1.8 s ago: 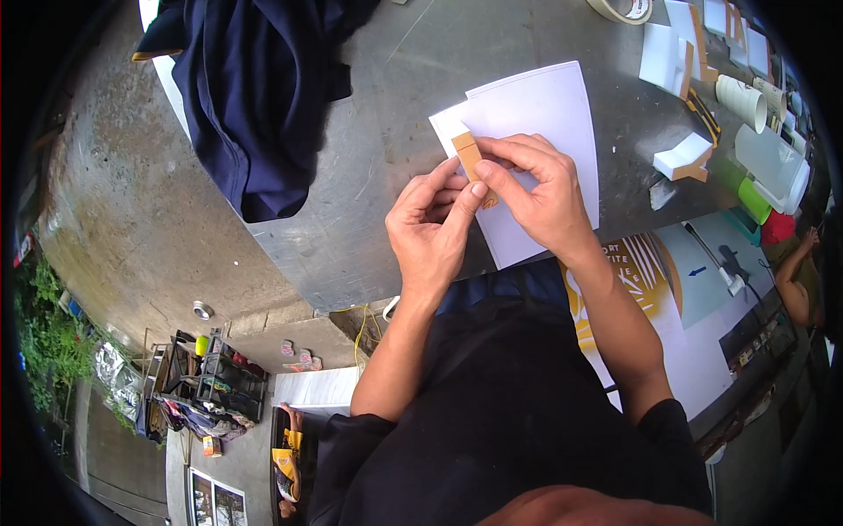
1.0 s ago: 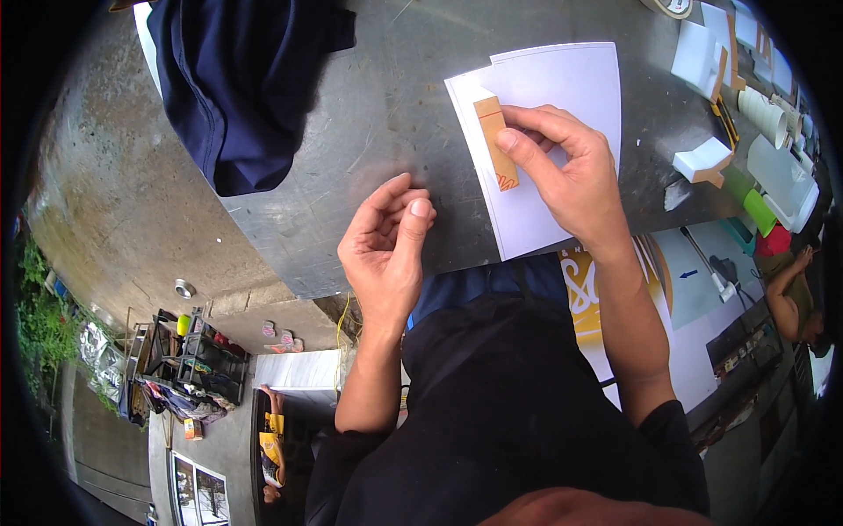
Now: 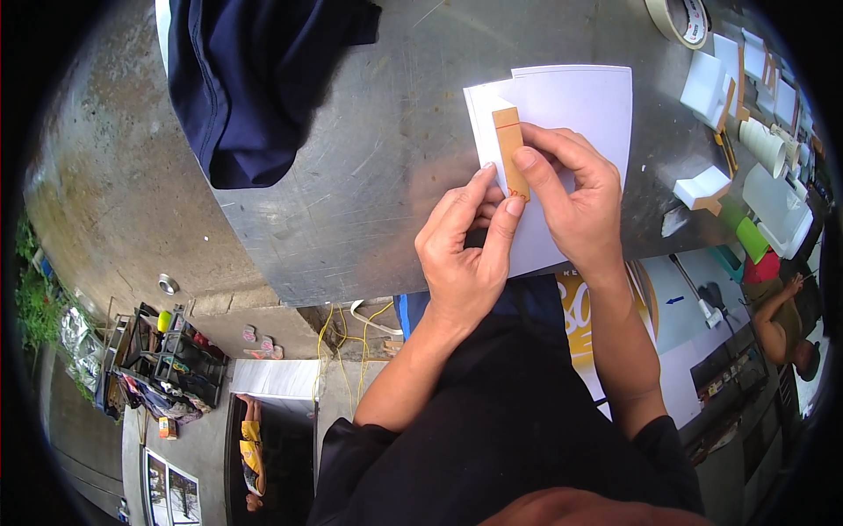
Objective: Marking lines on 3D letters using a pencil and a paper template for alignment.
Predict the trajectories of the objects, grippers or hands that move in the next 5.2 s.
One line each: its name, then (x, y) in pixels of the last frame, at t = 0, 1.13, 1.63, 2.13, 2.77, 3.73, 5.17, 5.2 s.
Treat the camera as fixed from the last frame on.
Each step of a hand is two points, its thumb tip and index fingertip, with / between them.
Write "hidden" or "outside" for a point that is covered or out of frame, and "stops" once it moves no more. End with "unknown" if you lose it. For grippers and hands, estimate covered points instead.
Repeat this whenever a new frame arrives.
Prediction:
white 3D letter I block with brown face: (508, 149) (498, 137) (497, 138) (491, 139) (479, 136) (422, 96) (350, 43) (339, 40)
left hand: (515, 201)/(494, 164) (510, 195)/(485, 159) (509, 197)/(486, 161) (507, 190)/(466, 153) (499, 164)/(454, 127) (432, 106)/(417, 104) (355, 53)/(332, 42) (351, 51)/(326, 39)
right hand: (519, 151)/(519, 125) (507, 153)/(513, 126) (508, 153)/(513, 125) (507, 147)/(523, 132) (497, 144)/(519, 123) (486, 222)/(496, 186) (585, 284)/(593, 273) (582, 284)/(588, 274)

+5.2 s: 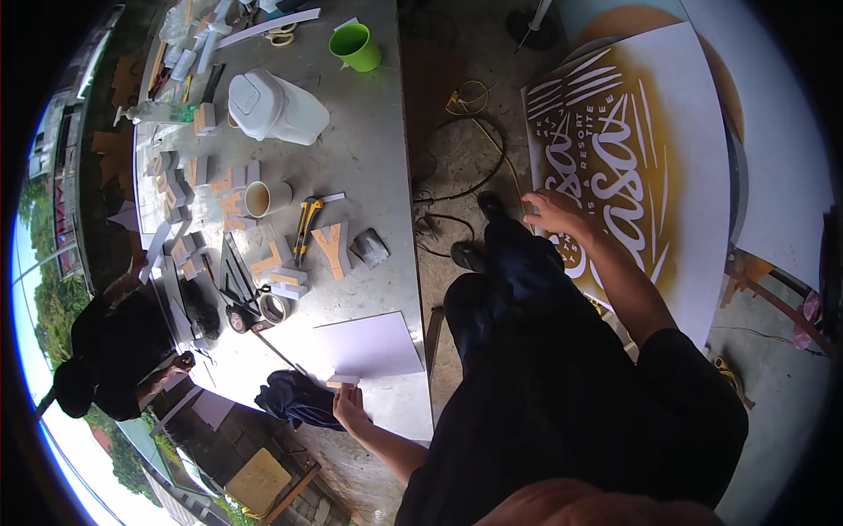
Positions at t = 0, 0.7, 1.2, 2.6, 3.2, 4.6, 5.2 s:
plywood board: hidden (401, 109) (389, 109) outside outside hidden hidden
left hand: (345, 381)/(343, 382) (352, 398)/(357, 414) (385, 399)/(390, 414) (452, 289)/(456, 292) (443, 257)/(447, 261) (450, 260)/(451, 268) (389, 385)/(390, 387)
right hand: (527, 220)/(527, 199) (435, 129)/(452, 139) (418, 122)/(415, 130) outside/(540, 4) unknown

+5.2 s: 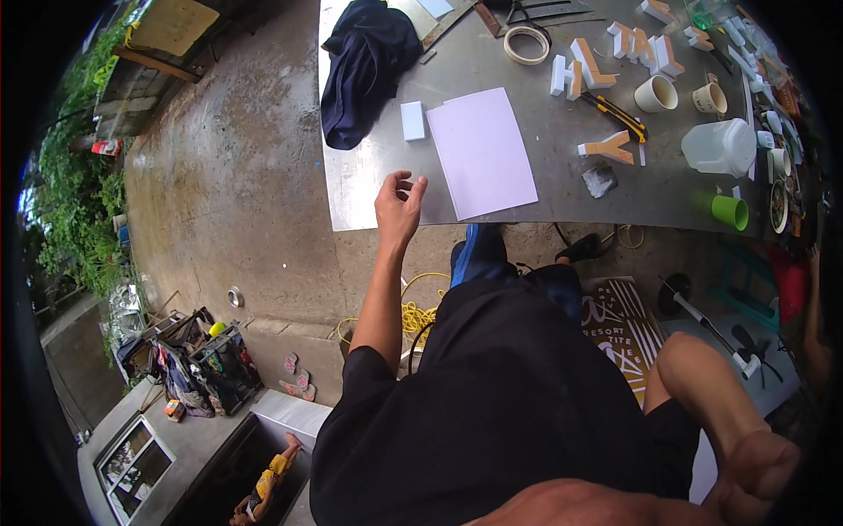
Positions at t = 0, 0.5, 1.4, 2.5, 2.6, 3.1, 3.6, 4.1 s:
white 3D letter I block with brown face: (412, 121) (407, 119) (429, 128) (429, 143) (429, 140) (436, 130) stops
yellow pencil: hidden hidden outside hidden hidden hidden (470, 145) (463, 141)
left hand: (423, 179)/(407, 174) (417, 121)/(380, 127) (443, 137)/(418, 127) (453, 157)/(421, 137) (453, 157)/(418, 137) (458, 155)/(420, 134) (444, 163)/(429, 140) (444, 160)/(428, 138)
right hand: outside (569, 244)/(586, 241) (500, 178)/(513, 157) outside outside (462, 113)/(482, 112) (449, 156)/(463, 138) (433, 156)/(457, 139)

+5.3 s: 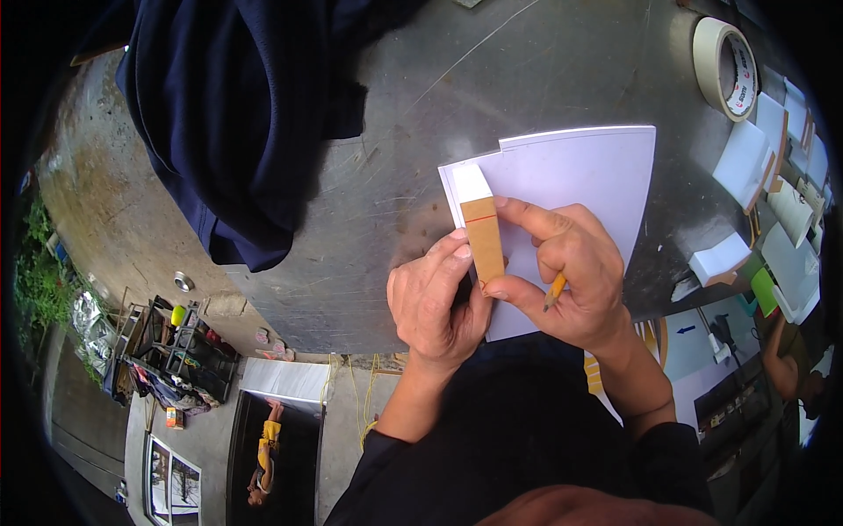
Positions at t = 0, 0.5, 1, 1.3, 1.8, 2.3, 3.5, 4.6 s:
white 3D letter I block with brown face: (479, 226) (485, 226) (698, 209) (674, 226) (651, 237) hidden (464, 259) (453, 246)
white sheet with notched corner: (553, 210) (553, 210) (553, 210) (553, 210) (559, 305) (603, 458) (531, 231) (531, 231)
yellow pencil: (556, 289) (563, 281) (750, 281) (720, 272) (693, 263) hidden hidden hidden
left hand: (494, 260)/(466, 245) (497, 260)/(467, 248) (477, 281)/(394, 268) (522, 291)/(427, 246) (573, 359)/(545, 333) (576, 493)/(583, 504) (486, 289)/(434, 292) (492, 270)/(492, 266)
right hand: (484, 293)/(554, 275) (488, 296)/(548, 268) (711, 239)/(729, 258) (685, 249)/(695, 267) (662, 251)/(668, 260) (713, 248)/(709, 256) (487, 284)/(510, 287) unknown

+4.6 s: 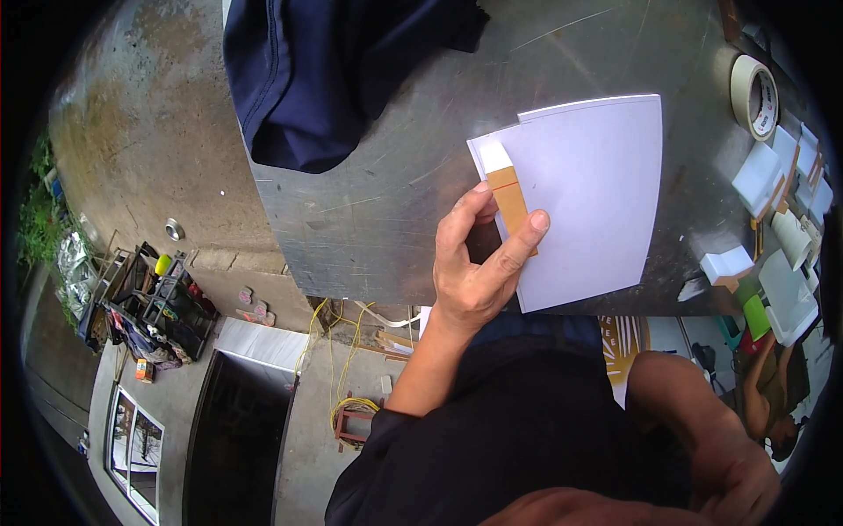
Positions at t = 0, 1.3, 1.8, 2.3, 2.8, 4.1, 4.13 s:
white 3D letter I block with brown face: (506, 195) (525, 194) (519, 190) (519, 189) (520, 188) (510, 203) (508, 199)
yellow pencil: hidden (580, 216) (567, 219) (572, 209) (578, 189) (570, 156) (570, 153)
left hand: (531, 230)/(545, 216) (528, 240)/(531, 231) (524, 236)/(533, 226) (524, 235)/(536, 225) (528, 236)/(535, 225) (512, 231)/(490, 198) (512, 230)/(491, 195)

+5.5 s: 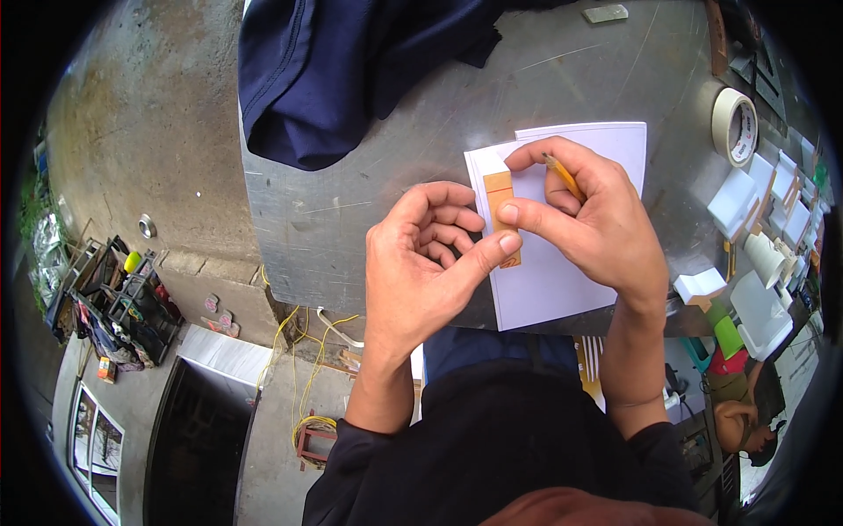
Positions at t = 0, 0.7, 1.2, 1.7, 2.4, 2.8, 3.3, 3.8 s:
yellow pencil: (565, 176) (631, 120) (611, 131) (549, 133) (540, 137) (544, 137) (554, 143) (555, 158)
left hand: (506, 233)/(474, 195) (511, 228)/(442, 209) (515, 231)/(442, 225) (522, 244)/(449, 218) (521, 248)/(446, 215) unknown
right hand: (510, 208)/(526, 170) (623, 168)/(631, 101) (594, 157)/(564, 111) (532, 146)/(524, 119) (521, 148)/(514, 125) (526, 149)/(517, 127) (537, 151)/(531, 127) (536, 163)/(538, 140)

